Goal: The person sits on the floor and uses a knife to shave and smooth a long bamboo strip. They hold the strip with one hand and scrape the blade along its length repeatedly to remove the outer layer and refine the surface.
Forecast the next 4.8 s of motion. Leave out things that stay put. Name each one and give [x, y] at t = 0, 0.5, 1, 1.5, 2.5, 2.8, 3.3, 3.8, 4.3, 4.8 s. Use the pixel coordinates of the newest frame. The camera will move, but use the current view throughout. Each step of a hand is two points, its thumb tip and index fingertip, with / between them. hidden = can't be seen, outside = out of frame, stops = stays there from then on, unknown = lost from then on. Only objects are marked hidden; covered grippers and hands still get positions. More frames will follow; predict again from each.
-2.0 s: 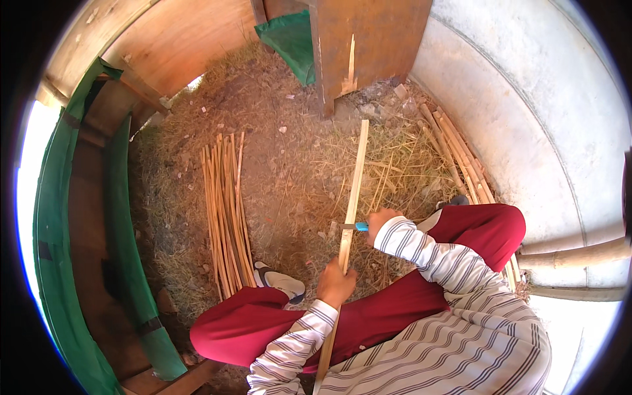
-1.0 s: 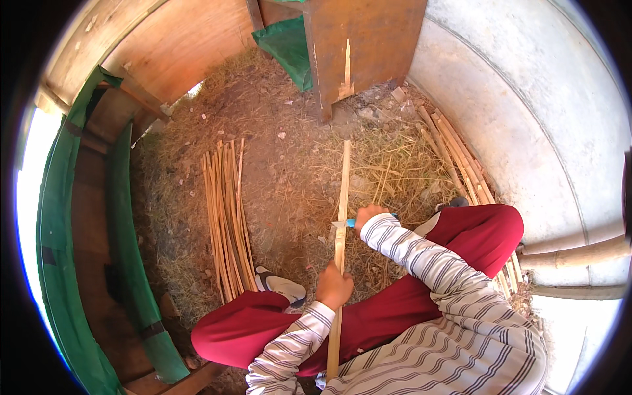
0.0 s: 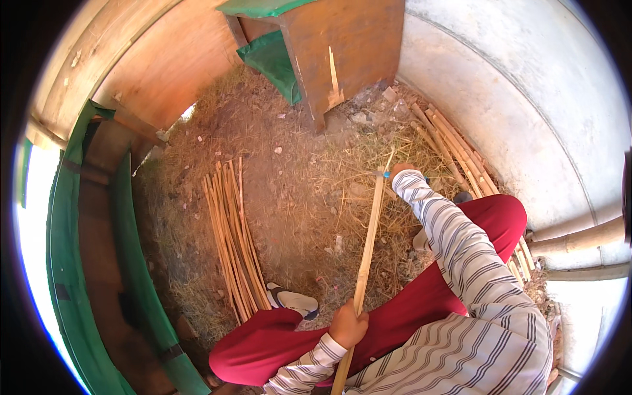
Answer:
long bamboo strip: [361, 282] [337, 265] [342, 252] [347, 255] [351, 256] [351, 257] [359, 252] [356, 252] [348, 256] [349, 261]
knife with blue handle: [386, 175] [407, 134] [381, 193] [381, 190] [384, 188] [384, 189] [385, 186] [386, 179] [385, 210] [371, 223]
left hand: [366, 312]/[357, 309] [345, 307]/[330, 305] [350, 309]/[338, 306] [354, 306]/[345, 305] [359, 305]/[349, 303] [360, 304]/[349, 303] [371, 300]/[356, 301] [364, 278]/[357, 285] [341, 268]/[353, 279] [359, 278]/[354, 281]
right hand: [397, 176]/[401, 174] [399, 148]/[412, 149] [357, 196]/[354, 202] [356, 200]/[355, 198] [360, 200]/[360, 199] [360, 199]/[361, 200] [360, 195]/[363, 198] [368, 187]/[366, 190] [373, 218]/[392, 219] [369, 229]/[380, 227]

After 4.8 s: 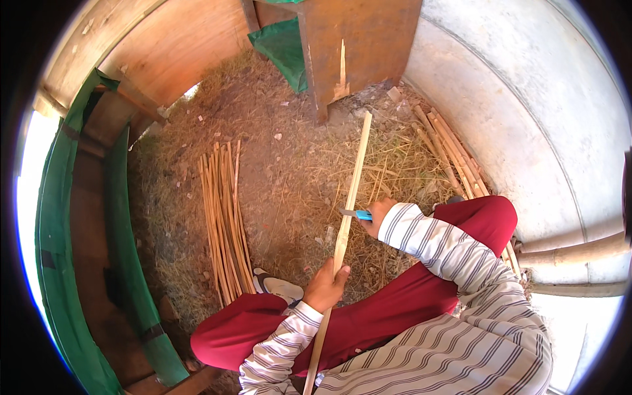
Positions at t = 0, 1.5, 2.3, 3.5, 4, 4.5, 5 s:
long bamboo strip: [340, 251] [351, 272] [327, 253] [332, 252] [335, 258] [350, 269] [359, 257]
knife with blue handle: [363, 215] [377, 181] [370, 185] [350, 227] [348, 225] [374, 182] [421, 151]
left hand: [348, 268]/[343, 271] [356, 308]/[349, 303] [344, 288]/[329, 282] [346, 262]/[335, 267] [345, 275]/[335, 272] [354, 294]/[344, 288] [347, 298]/[339, 291]
right hand: [362, 221]/[373, 220] [384, 191]/[390, 186] [368, 191]/[383, 194] [354, 234]/[363, 229] [360, 226]/[365, 222] [382, 190]/[386, 187] [416, 167]/[422, 163]

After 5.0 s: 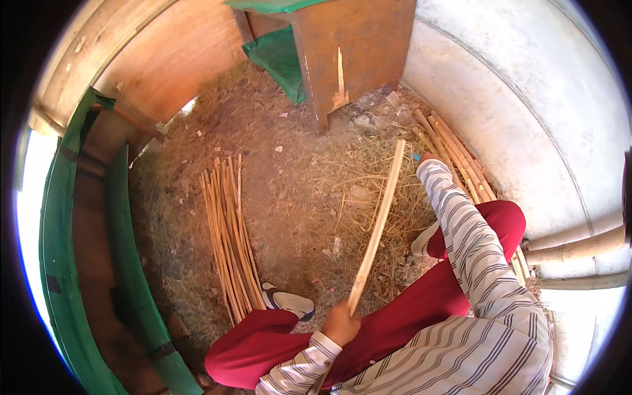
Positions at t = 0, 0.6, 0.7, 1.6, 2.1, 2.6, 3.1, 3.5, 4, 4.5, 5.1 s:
long bamboo strip: [364, 271] [337, 269] [338, 270] [354, 283] [352, 280] [338, 273] [341, 276] [357, 288] [342, 274] stops
knife with blue handle: [417, 157] [357, 242] [353, 243] [369, 195] [409, 169] [351, 240] [350, 247] [368, 210] [351, 247] [347, 251] [353, 244]
left hand: [355, 312]/[347, 306] [357, 288]/[341, 298] [357, 288]/[342, 296] [360, 311]/[353, 309] [359, 320]/[350, 320] [354, 296]/[341, 293] [353, 294]/[345, 297] [358, 306]/[352, 306] [354, 289]/[347, 290] stops
right hand: [413, 173]/[418, 169] [361, 246]/[370, 241] [362, 247]/[369, 242] [378, 203]/[384, 199] [413, 181]/[417, 176] [359, 243]/[367, 239] [362, 251]/[365, 242] [372, 224]/[378, 221] [365, 257]/[369, 247] [358, 246]/[363, 243] [362, 248]/[367, 242]

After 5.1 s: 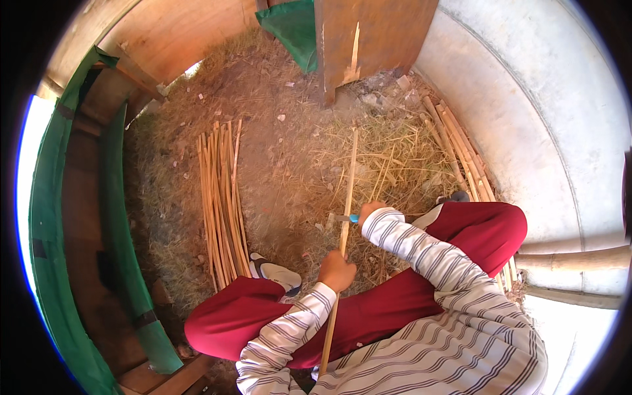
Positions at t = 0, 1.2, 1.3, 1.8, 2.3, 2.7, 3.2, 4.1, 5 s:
long bamboo strip: [343, 247] [343, 250] [340, 247] [360, 264] [340, 250] [340, 250] [352, 242] [352, 243] [345, 247]
knife with blue handle: [354, 218] [357, 211] [352, 207] [388, 171] [394, 153] [399, 165] [394, 175] [394, 175] [382, 191]
left hand: [349, 264]/[342, 260] [346, 274]/[340, 271] [347, 274]/[341, 272] [357, 301]/[350, 301] [346, 288]/[336, 287] [347, 284]/[337, 285] [356, 284]/[343, 275] [360, 280]/[344, 275] [360, 263]/[350, 271]
right hand: [363, 224]/[368, 219] [366, 219]/[370, 213] [362, 214]/[368, 210] [392, 181]/[397, 177] [409, 175]/[409, 170] [400, 172]/[411, 174] [371, 179]/[377, 190] [370, 178]/[379, 189] [369, 200]/[377, 202]

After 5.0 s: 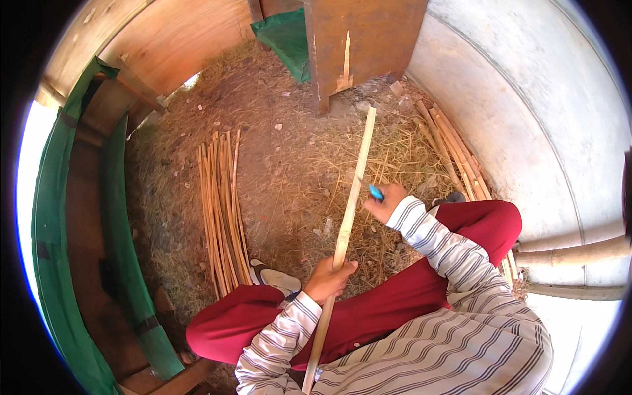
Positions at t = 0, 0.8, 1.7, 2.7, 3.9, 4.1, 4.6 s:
long bamboo strip: [341, 249] [341, 247] [336, 253] [329, 246] [332, 239] [332, 244] [342, 257]
knife with blue handle: [376, 194] [353, 220] [362, 168] [380, 206] [344, 208] [344, 204] [374, 153]
left hand: [356, 263]/[346, 272] [338, 248]/[344, 261] [333, 263]/[337, 278] [327, 251]/[331, 263] [331, 240]/[337, 253] [330, 243]/[336, 256] [339, 265]/[344, 278]
right hand: [364, 203]/[372, 204] [364, 221]/[367, 219] [369, 174]/[374, 172] [373, 211]/[386, 214] [352, 215]/[358, 208] [351, 212]/[355, 205] [381, 162]/[385, 162]

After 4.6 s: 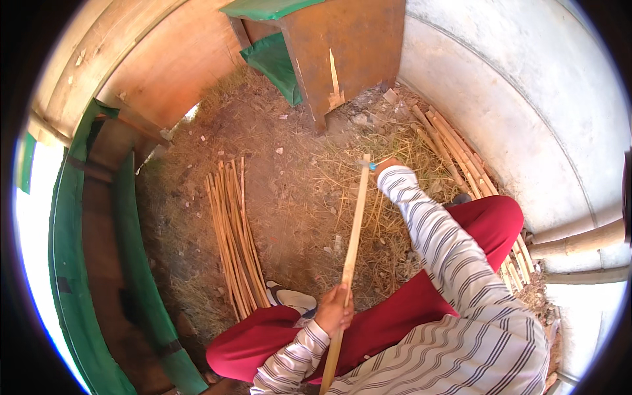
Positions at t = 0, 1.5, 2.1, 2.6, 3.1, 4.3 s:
long bamboo strip: [348, 275] [338, 262] [354, 277] [340, 271] [332, 269] [345, 265]
knife with blue handle: [372, 167] [348, 236] [371, 197] [394, 163] [387, 176] [372, 208]
left hand: [346, 282]/[352, 295] [343, 269]/[342, 274] [357, 289]/[353, 293] [340, 301]/[335, 307] [334, 282]/[336, 293] [341, 263]/[350, 276]
right hand: [380, 175]/[385, 175] [358, 242]/[363, 235] [380, 207]/[384, 197] [405, 169]/[407, 165] [394, 186]/[403, 182] [354, 218]/[357, 221]

